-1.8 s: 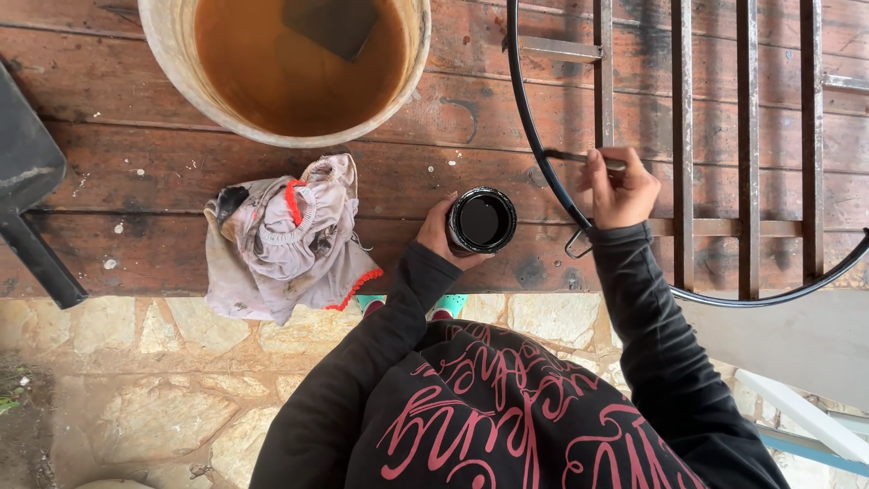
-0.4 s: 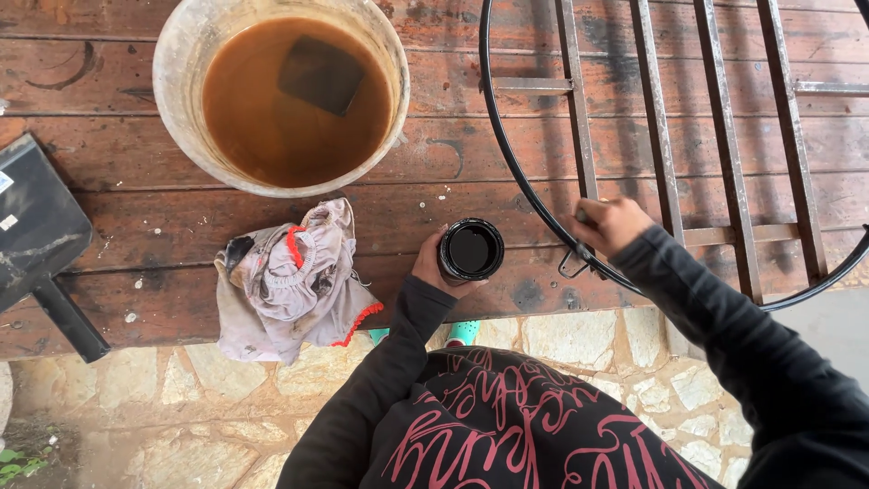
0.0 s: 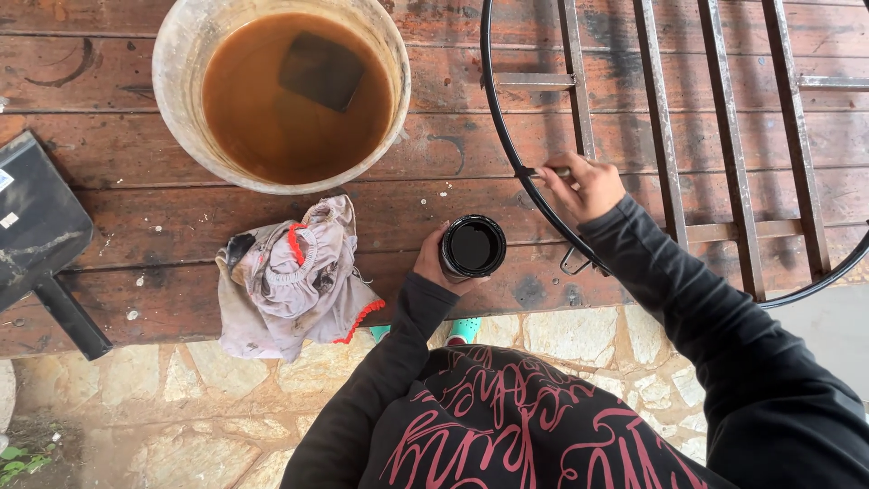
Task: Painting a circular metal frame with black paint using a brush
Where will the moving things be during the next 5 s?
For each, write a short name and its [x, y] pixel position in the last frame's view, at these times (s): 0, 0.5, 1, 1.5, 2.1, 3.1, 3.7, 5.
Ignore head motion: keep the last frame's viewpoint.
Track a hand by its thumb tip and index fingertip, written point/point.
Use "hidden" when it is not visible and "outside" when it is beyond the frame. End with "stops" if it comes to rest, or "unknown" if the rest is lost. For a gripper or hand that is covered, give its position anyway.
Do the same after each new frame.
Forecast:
small paintbrush: [550, 173] [628, 269] [526, 146] [519, 218] [522, 203] [576, 237] [587, 242] [660, 292]
right hand: [540, 175]/[548, 173] [616, 259]/[629, 263] [517, 141]/[530, 143] [507, 225]/[514, 221] [523, 217]/[511, 215] [565, 229]/[576, 231] [595, 235]/[598, 238] [680, 297]/[674, 294]

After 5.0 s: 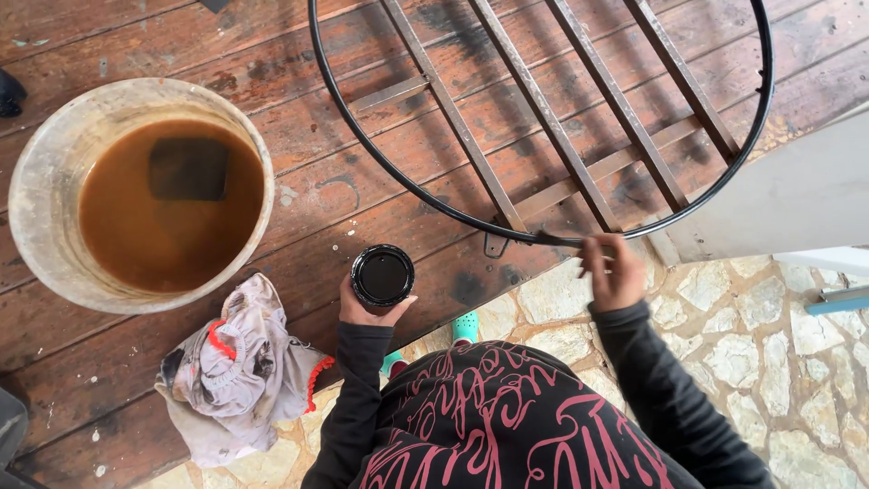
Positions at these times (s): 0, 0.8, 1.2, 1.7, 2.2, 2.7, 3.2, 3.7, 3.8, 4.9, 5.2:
small paintbrush: [573, 243] [709, 237] [612, 245] [454, 274] [416, 278] [416, 268] [445, 251] [432, 257] [435, 254] [442, 260] [540, 278]
left hand: [413, 299]/[357, 271] [412, 298]/[356, 270] [411, 298]/[354, 269] [411, 294]/[351, 266] [414, 298]/[358, 266] [415, 299]/[359, 265] [415, 303]/[361, 267] [408, 309]/[355, 271] [407, 311]/[353, 271] [403, 314]/[354, 274] [412, 310]/[354, 278]
right hand: [591, 241]/[586, 240] [711, 239]/[711, 241] [623, 250]/[625, 249] [464, 273]/[467, 271] [423, 277]/[423, 273] [422, 262]/[428, 262] [454, 230]/[463, 242] [446, 239]/[450, 250] [449, 237]/[452, 247] [470, 244]/[468, 251] [559, 277]/[552, 278]

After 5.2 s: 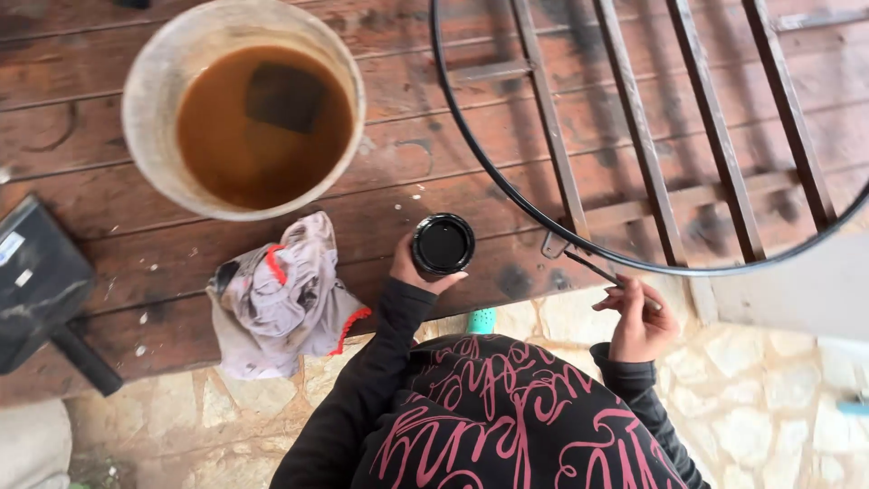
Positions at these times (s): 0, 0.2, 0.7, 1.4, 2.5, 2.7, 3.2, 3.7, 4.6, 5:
small paintbrush: [608, 277] [587, 288] [559, 266] [557, 272] [563, 274] [570, 279] [575, 280] [579, 273] [594, 267] [588, 273]
right hand: [629, 280]/[622, 280] [589, 296]/[588, 290] [556, 276]/[556, 268] [560, 278]/[559, 272] [565, 282]/[561, 276] [572, 283]/[568, 277] [579, 283]/[576, 279] [584, 281]/[580, 274] [611, 273]/[603, 271] [603, 276]/[595, 276]

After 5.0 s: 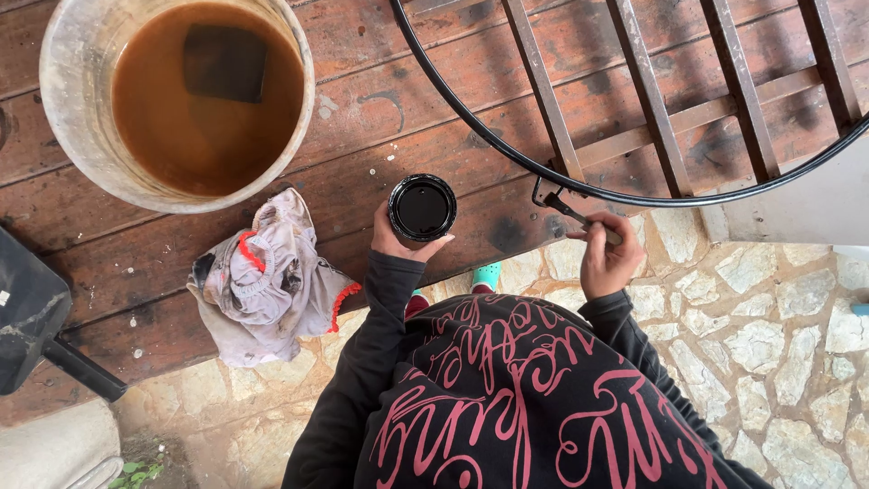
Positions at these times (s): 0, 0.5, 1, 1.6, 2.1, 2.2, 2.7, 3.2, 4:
small paintbrush: [581, 219] [582, 225] [581, 222] [566, 216] [595, 214] [594, 213] [589, 222] [583, 227] [549, 230]
right hand: [597, 220]/[589, 221] [601, 225]/[593, 225] [593, 225]/[585, 224] [579, 216]/[571, 214] [610, 214]/[601, 211] [613, 216]/[605, 214] [599, 220]/[592, 218] [592, 225]/[585, 226] [554, 235]/[546, 231]

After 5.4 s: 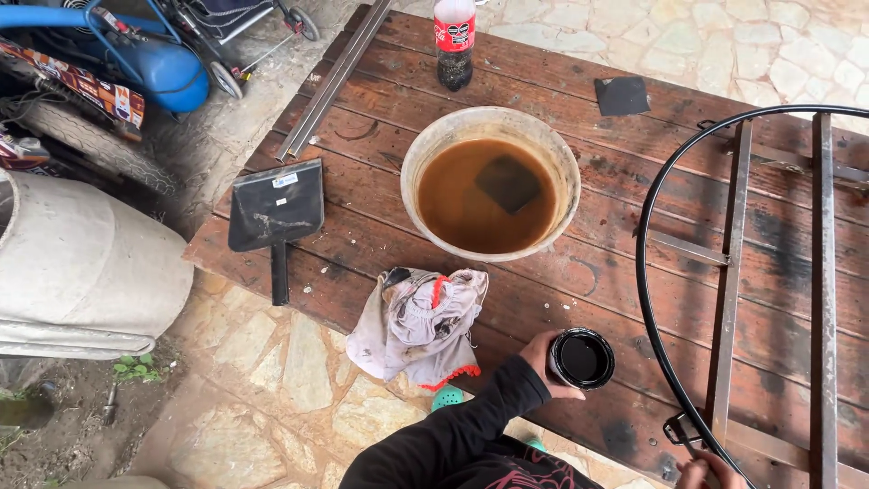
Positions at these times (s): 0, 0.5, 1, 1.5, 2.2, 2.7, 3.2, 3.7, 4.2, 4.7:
small paintbrush: [694, 455] [712, 484] outside [706, 473] [700, 461] [712, 477] [692, 449] [697, 466] [715, 485] outside
right hand: [703, 460]/[695, 453] outside/[714, 486] outside [718, 487]/[713, 479] [711, 473]/[705, 466] [718, 485]/[715, 478] [701, 464]/[697, 455] [707, 474]/[702, 470] outside/[718, 486] outside

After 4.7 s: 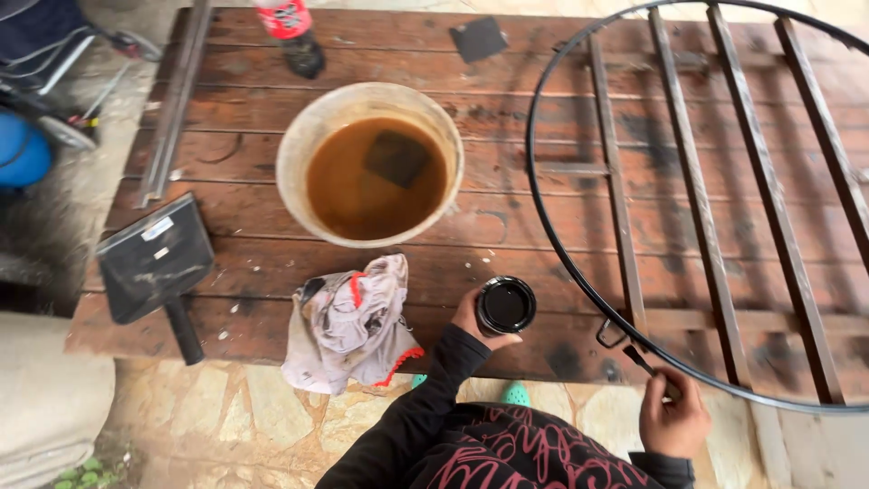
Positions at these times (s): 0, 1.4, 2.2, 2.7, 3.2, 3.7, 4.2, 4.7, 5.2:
small paintbrush: [652, 371] [702, 361] [687, 341] [593, 310] [530, 317] [532, 319] [541, 312] [541, 314] [552, 315]
right hand: [664, 377]/[657, 371] [717, 367]/[709, 361] [704, 343]/[696, 339] [608, 309]/[604, 315] [537, 318]/[539, 319] [536, 320]/[539, 322] [568, 307]/[566, 322] [568, 312]/[565, 327] [580, 311]/[574, 326]

